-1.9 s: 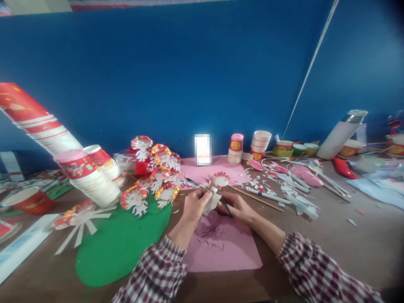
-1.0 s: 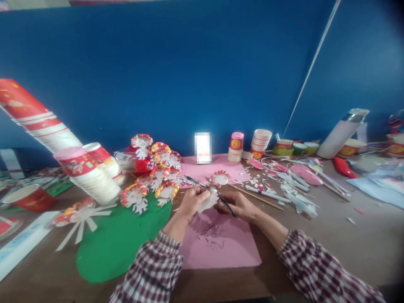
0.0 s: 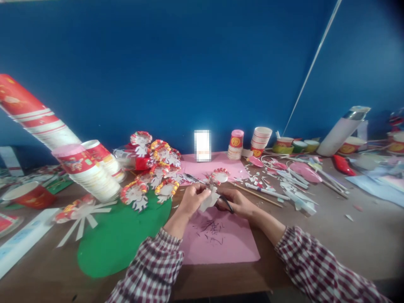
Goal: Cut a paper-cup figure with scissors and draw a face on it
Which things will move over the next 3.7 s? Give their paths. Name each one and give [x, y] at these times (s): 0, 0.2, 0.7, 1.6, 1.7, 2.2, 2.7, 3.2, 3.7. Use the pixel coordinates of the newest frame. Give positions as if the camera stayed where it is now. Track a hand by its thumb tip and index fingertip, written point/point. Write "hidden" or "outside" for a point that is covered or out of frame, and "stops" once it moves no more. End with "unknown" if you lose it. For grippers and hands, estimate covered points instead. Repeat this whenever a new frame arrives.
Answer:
white paper-cup cutout figure: [210, 199] [211, 198] [211, 198] [210, 198] [210, 198] [207, 198] [209, 197] [207, 193] [204, 189]
black-handled scissors: [223, 199] [223, 199] [223, 199] [223, 200] [223, 200] [223, 199] [223, 195] [223, 194] [225, 187]
left hand: [212, 191]/[211, 192] [212, 191]/[212, 191] [213, 191]/[212, 191] [211, 190]/[210, 193] [211, 190]/[210, 193] [211, 191]/[209, 192] [210, 191]/[210, 191] [209, 191]/[208, 185] [205, 187]/[203, 183]
right hand: [218, 202]/[216, 203] [219, 201]/[218, 203] [218, 201]/[218, 204] [218, 202]/[218, 205] [218, 202]/[219, 207] [216, 204]/[220, 209] [218, 199]/[214, 195] [219, 198]/[214, 195] [221, 190]/[218, 191]

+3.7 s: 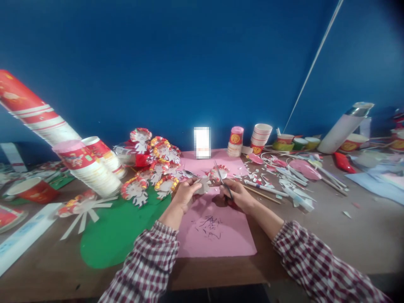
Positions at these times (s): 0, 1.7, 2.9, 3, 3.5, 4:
black-handled scissors: [223, 183] [225, 183] [219, 195] stops
left hand: [204, 183]/[202, 180] [212, 185]/[210, 182] [203, 180]/[201, 180] stops
right hand: [220, 186]/[216, 187] [217, 193]/[215, 183] [214, 201]/[212, 197] stops

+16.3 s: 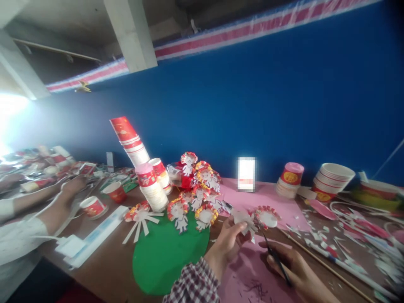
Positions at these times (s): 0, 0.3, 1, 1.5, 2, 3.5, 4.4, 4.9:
white paper-cup cutout figure: [244, 221] [244, 223] [245, 226] [243, 219] [244, 221] [248, 221] [252, 225] [251, 223]
left hand: [247, 222]/[245, 221] [249, 225]/[247, 224] [251, 230]/[247, 227] [248, 223]/[239, 220] [250, 223]/[240, 222] [253, 229]/[248, 224] [256, 232]/[252, 224] [256, 232]/[251, 224]
right hand: [266, 255]/[257, 246] [267, 255]/[259, 247] [265, 252]/[259, 239] [267, 252]/[262, 242] [267, 255]/[267, 255] [266, 262]/[259, 250] [266, 263]/[260, 254] [266, 263]/[258, 250]

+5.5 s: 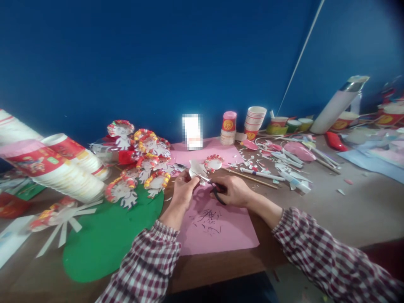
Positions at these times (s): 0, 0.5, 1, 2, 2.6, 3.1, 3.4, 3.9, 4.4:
white paper-cup cutout figure: [198, 171] [198, 171] [198, 171] [188, 169] [185, 168] [186, 170] [187, 173] [189, 175] [190, 174]
left hand: [202, 176]/[198, 171] [201, 175]/[197, 171] [201, 175]/[197, 169] [190, 171]/[187, 171] [187, 170]/[183, 171] [192, 172]/[184, 172] [194, 172]/[185, 173] [196, 173]/[194, 172] [198, 174]/[196, 173]
right hand: [215, 193]/[209, 184] [215, 192]/[209, 185] [213, 193]/[213, 191] [211, 196]/[207, 192] stops

